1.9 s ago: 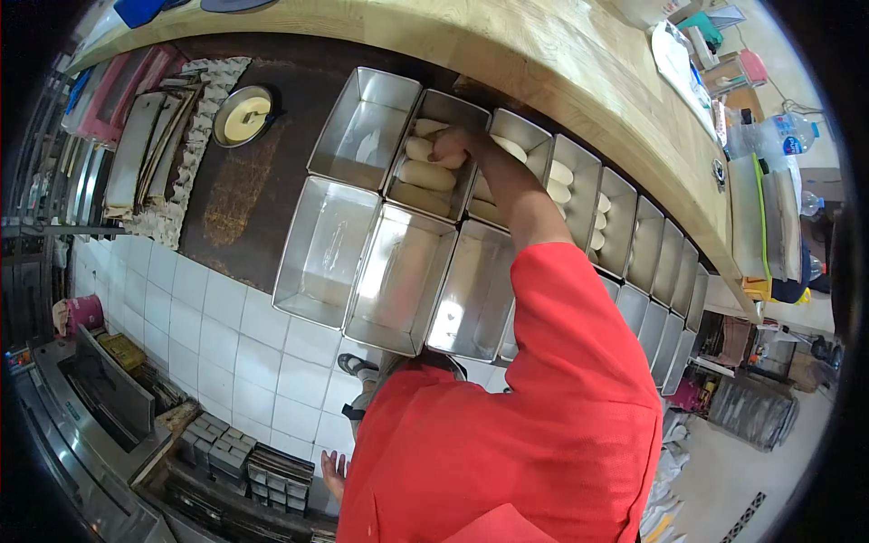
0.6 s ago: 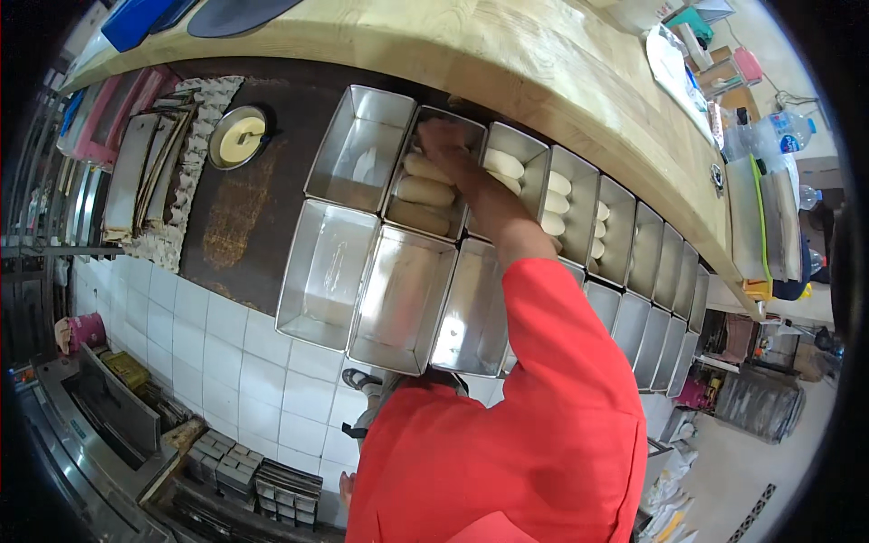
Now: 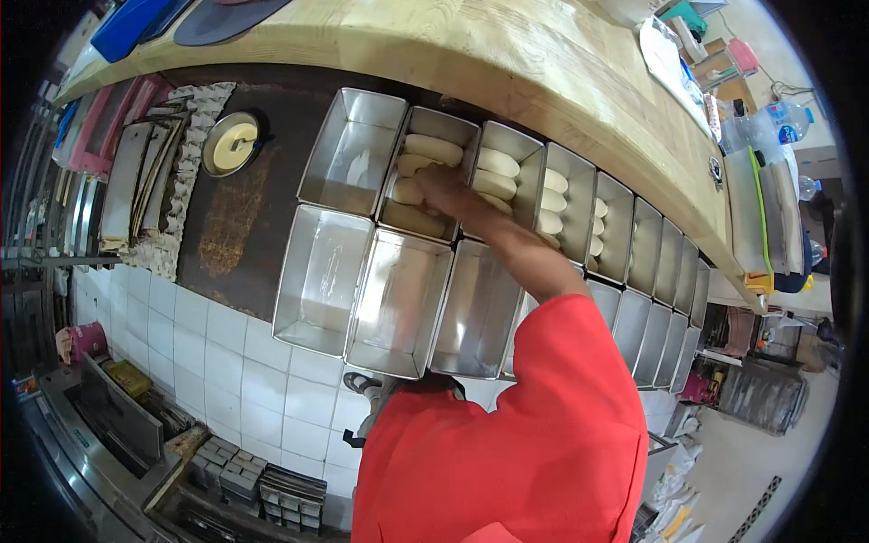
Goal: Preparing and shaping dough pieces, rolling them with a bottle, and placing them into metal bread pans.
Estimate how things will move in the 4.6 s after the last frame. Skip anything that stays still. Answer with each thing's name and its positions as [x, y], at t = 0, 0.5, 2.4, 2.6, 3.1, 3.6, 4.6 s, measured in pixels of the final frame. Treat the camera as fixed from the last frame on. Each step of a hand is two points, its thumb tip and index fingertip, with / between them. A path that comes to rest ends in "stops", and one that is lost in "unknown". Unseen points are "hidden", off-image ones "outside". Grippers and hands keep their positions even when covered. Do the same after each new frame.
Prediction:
piece of pale dough: hidden hidden outside outside [599, 539] outside outside
left hand: [355, 492]/[346, 488] [334, 497]/[327, 490] [525, 498]/[531, 497] [564, 526]/[567, 525] [566, 521]/[569, 520] [569, 518]/[571, 517] [564, 513]/[567, 512]
right hand: [422, 193]/[428, 192] [420, 218]/[423, 221] outside outside [596, 529]/[598, 541] outside outside

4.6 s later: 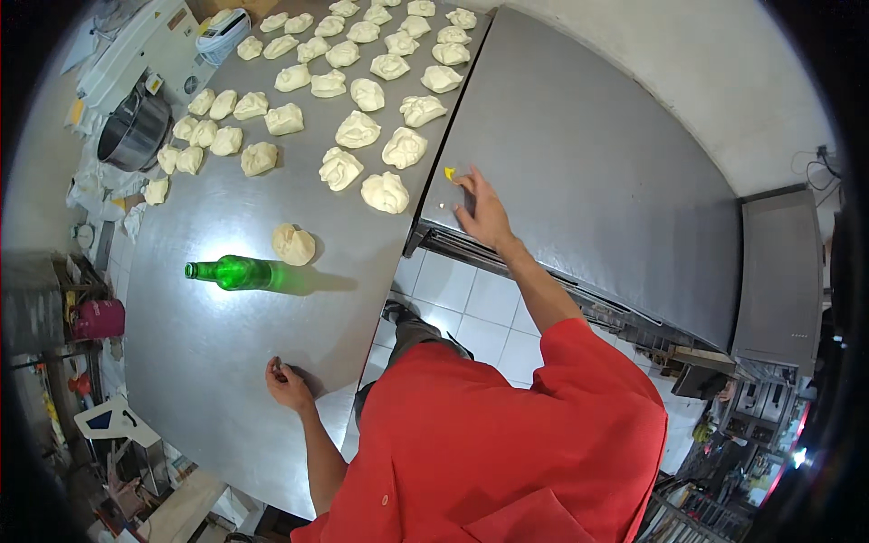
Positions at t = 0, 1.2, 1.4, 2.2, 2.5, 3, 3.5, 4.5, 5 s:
piece of pale dough: [293, 244] [293, 244] [293, 244] [293, 244] [293, 244] [293, 244] [293, 244] [341, 238] [217, 512]
left hand: [282, 369]/[274, 359] [452, 499]/[449, 493] [425, 501]/[425, 492] [409, 510]/[410, 502] [395, 511]/[398, 505] [352, 512]/[357, 508] [325, 487]/[327, 482] [384, 485]/[380, 479] [327, 529]/[322, 523]
right hand: [461, 209]/[470, 170] [314, 445]/[281, 433] [303, 501]/[275, 489] [327, 515]/[306, 505] [265, 400]/[254, 369] [290, 379]/[277, 346] [284, 458]/[257, 449] [340, 225]/[324, 233] outside/[206, 527]

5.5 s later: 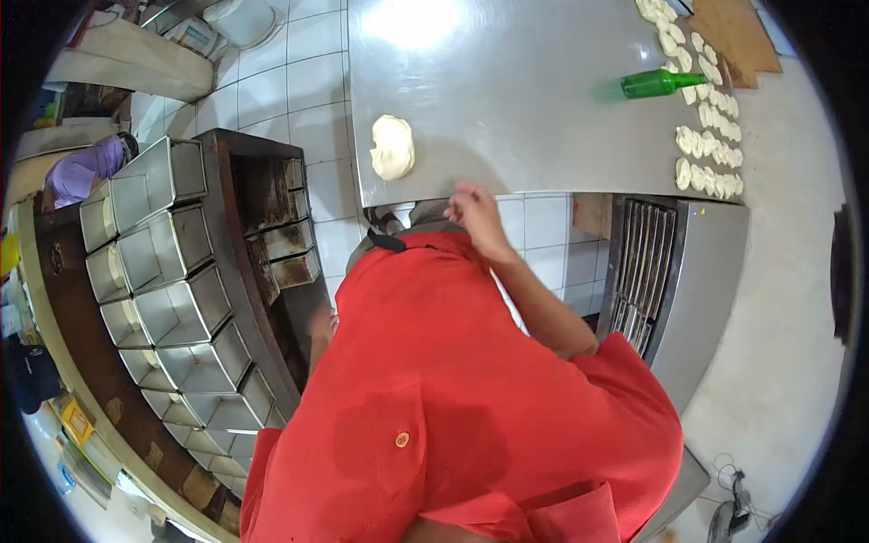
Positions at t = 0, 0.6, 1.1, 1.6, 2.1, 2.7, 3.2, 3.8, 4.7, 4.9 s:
green glass bottle: [657, 84] [657, 84] [657, 84] [657, 84] [657, 84] [648, 97] [633, 78] [438, 153] [430, 122] [438, 159]
piece of pale dough: [392, 147] [409, 64] [411, 144] [396, 144] [407, 124] [405, 131] [407, 136] [417, 118] stops
left hand: [316, 305]/[325, 299] [291, 268]/[296, 261] [306, 288]/[317, 285] [290, 305]/[293, 300] [269, 224]/[259, 218] [425, 151]/[411, 118] [431, 148]/[406, 120] [402, 154]/[384, 140] [386, 108]/[385, 109] [400, 163]/[398, 154]
right hand: [446, 195]/[446, 187] [416, 56]/[417, 45] [409, 153]/[414, 117] [359, 74]/[390, 42] [351, 134]/[366, 94] [664, 118]/[656, 89] [648, 115]/[643, 79] [462, 177]/[459, 132] [426, 122]/[454, 113] [431, 177]/[446, 138]

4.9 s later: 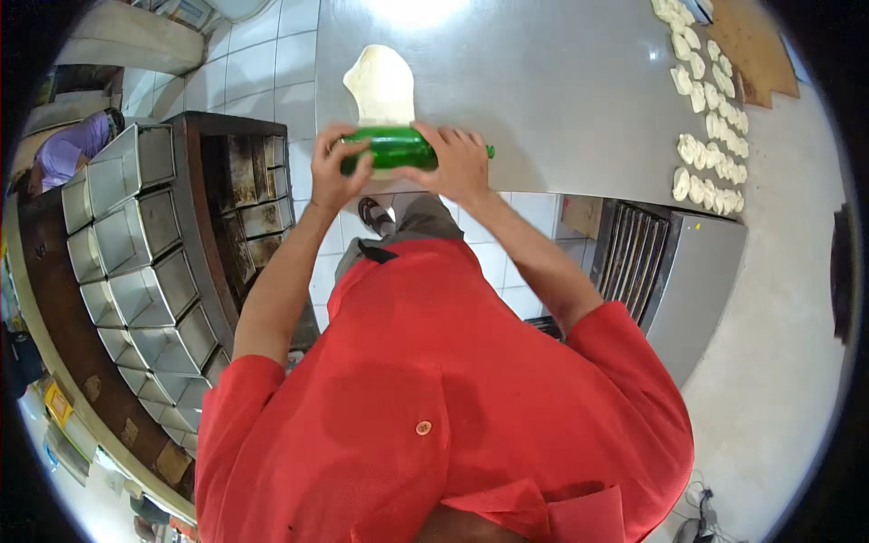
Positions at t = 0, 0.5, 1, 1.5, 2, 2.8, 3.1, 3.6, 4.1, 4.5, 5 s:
green glass bottle: [405, 148] [405, 117] [401, 54] [391, 30] [386, 73] [394, 130] [399, 57] [385, 18] [390, 138] [394, 148] [389, 105]
left hand: [366, 150]/[364, 140] [356, 109]/[359, 109] [360, 49]/[357, 53] [333, 4]/[334, 22] [347, 48]/[352, 52] [362, 143]/[352, 123] [351, 31]/[356, 45] outside/[350, 10] [358, 145]/[357, 129] [368, 155]/[361, 138] [353, 107]/[335, 99]
right hand: [398, 166]/[417, 125] [402, 115]/[418, 94] [388, 45]/[394, 47] [402, 4]/[433, 36] [394, 73]/[432, 78] [400, 151]/[419, 108] [387, 49]/[410, 38] outside/[415, 21] [383, 152]/[405, 117] [387, 161]/[405, 120] [386, 115]/[413, 101]

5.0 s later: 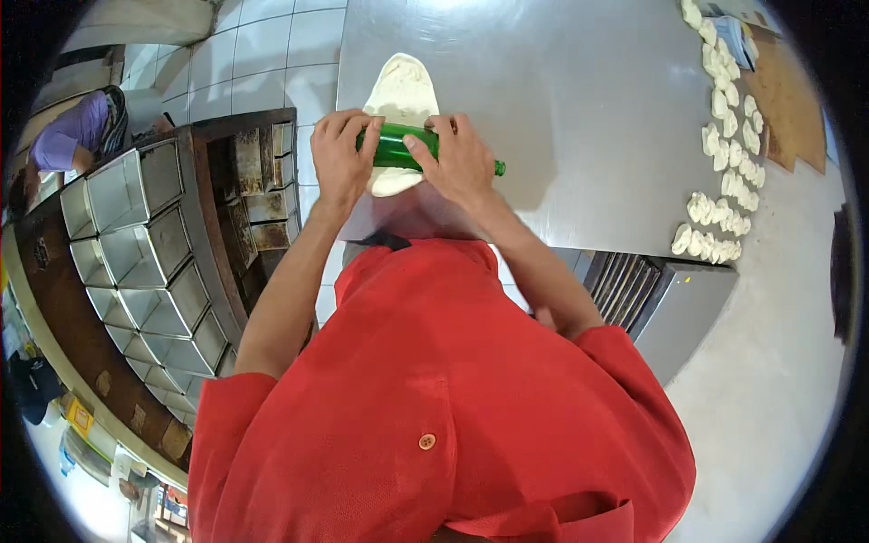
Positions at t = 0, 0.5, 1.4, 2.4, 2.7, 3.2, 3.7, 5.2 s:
green glass bottle: [414, 149] [406, 159] [413, 122] [412, 73] [414, 27] [415, 129] [411, 192] outside
piece of pale dough: [402, 119] [403, 127] [399, 147] [402, 129] stops
left hand: [375, 137]/[356, 125] [392, 185]/[399, 183] [395, 218]/[389, 226] [360, 52]/[358, 57] outside/[370, 7] [372, 111]/[373, 103] [378, 199]/[379, 187] outside
right hand: [408, 150]/[438, 133] [415, 180]/[450, 146] [382, 82]/[396, 73] [426, 49]/[448, 55] outside/[458, 41] [409, 141]/[440, 118] [420, 200]/[435, 172] outside

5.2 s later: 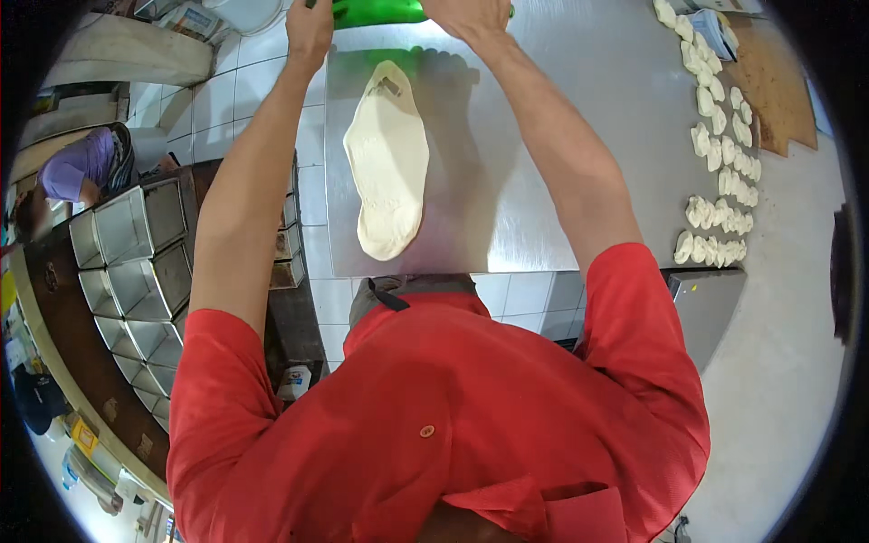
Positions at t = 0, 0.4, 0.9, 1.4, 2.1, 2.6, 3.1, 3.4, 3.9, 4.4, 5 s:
green glass bottle: [396, 10] [402, 188] [406, 133] [397, 41] [408, 141] [412, 84] [408, 76] [396, 29] [402, 177] [410, 191] [422, 98]
left hand: outside/[333, 3] [360, 187]/[355, 177] [372, 118]/[366, 112] outside/[345, 1] [370, 149]/[376, 129] [372, 59]/[367, 42] [357, 44]/[354, 53] [348, 0]/[356, 16] [356, 174]/[361, 165] [375, 195]/[382, 179] [384, 67]/[376, 73]
right hand: outside/[445, 18] [407, 201]/[430, 168] [404, 142]/[429, 109] outside/[433, 29] [397, 161]/[416, 120] [402, 48]/[429, 37] [411, 40]/[438, 73] outside/[426, 42] [398, 196]/[422, 158] [406, 198]/[430, 169] [413, 60]/[422, 66]

